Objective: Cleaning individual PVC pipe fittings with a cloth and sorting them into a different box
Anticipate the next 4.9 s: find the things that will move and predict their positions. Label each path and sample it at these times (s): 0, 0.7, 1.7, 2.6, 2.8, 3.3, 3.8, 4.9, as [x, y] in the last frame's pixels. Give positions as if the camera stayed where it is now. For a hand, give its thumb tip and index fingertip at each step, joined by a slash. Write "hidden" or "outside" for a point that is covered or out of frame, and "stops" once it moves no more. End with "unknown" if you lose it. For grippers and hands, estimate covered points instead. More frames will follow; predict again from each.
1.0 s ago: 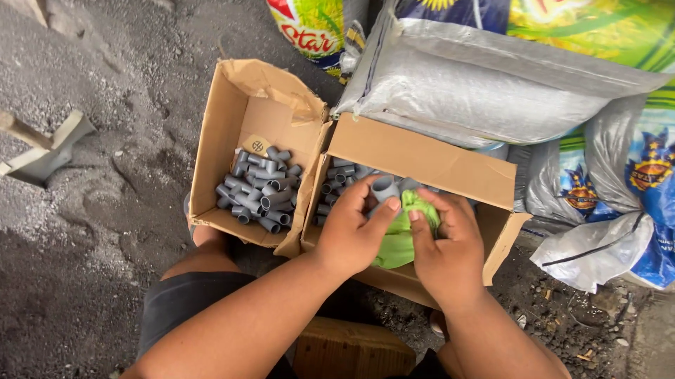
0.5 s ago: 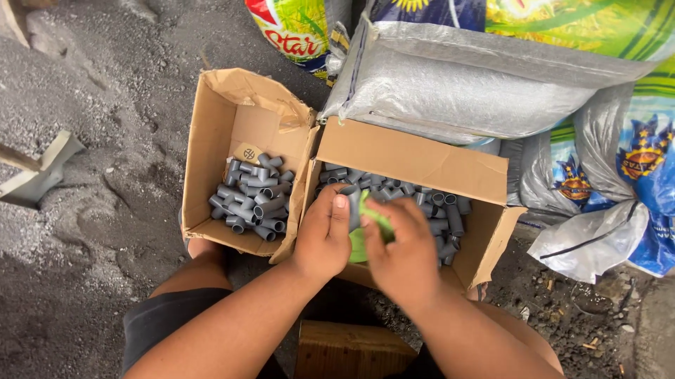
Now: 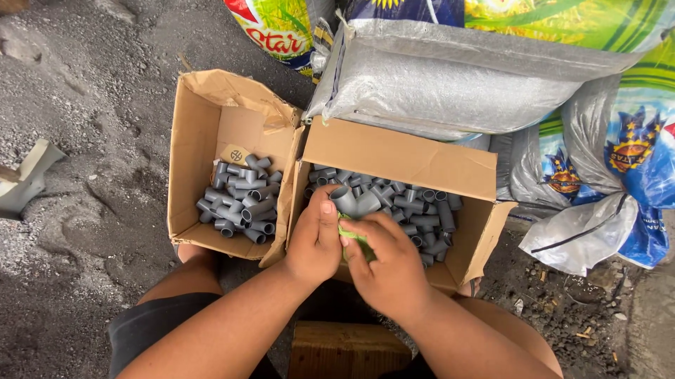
gray PVC tee fitting: [353, 203] [348, 211] [334, 205] [333, 197] [334, 198] [339, 200] [341, 196] [345, 199]
left hand: [326, 204]/[346, 192] [333, 219]/[345, 194] [326, 205]/[336, 194] [332, 201]/[335, 183] [329, 199]/[335, 185] [334, 203]/[340, 187] stops
right hand: [350, 239]/[344, 222] [359, 237]/[361, 225] [358, 217]/[363, 207] [349, 226]/[351, 215] [358, 221]/[356, 205] [361, 219]/[361, 193] [351, 227]/[350, 212] [347, 236]/[344, 220]

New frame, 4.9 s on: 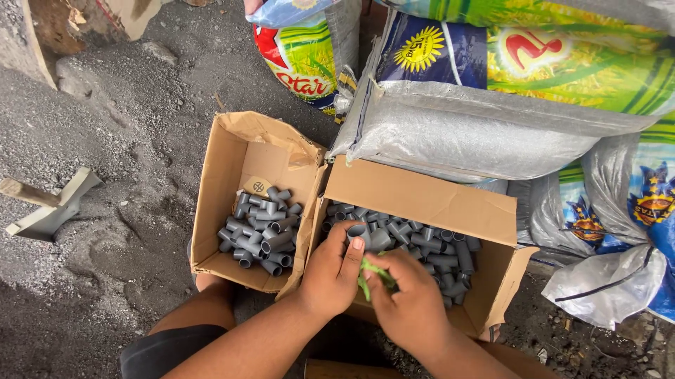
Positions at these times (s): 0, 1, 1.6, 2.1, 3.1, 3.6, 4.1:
gray PVC tee fitting: [366, 237] [372, 233] [380, 219] [374, 225] [370, 247] [364, 245] [359, 251]
green cloth: [373, 275] [381, 257] [381, 253] [385, 250] [387, 257] [384, 256] [382, 260]
left hand: [358, 239]/[362, 227] [374, 237]/[375, 211] [369, 234]/[377, 211] [365, 240]/[370, 216] [360, 233]/[367, 231] [353, 224]/[367, 228] [351, 227]/[366, 228]
right hand: [367, 275]/[365, 259] [393, 239]/[391, 215] [393, 238]/[386, 219] [388, 238]/[387, 222] [392, 242]/[388, 230] [389, 245]/[383, 228] [387, 247]/[382, 230]

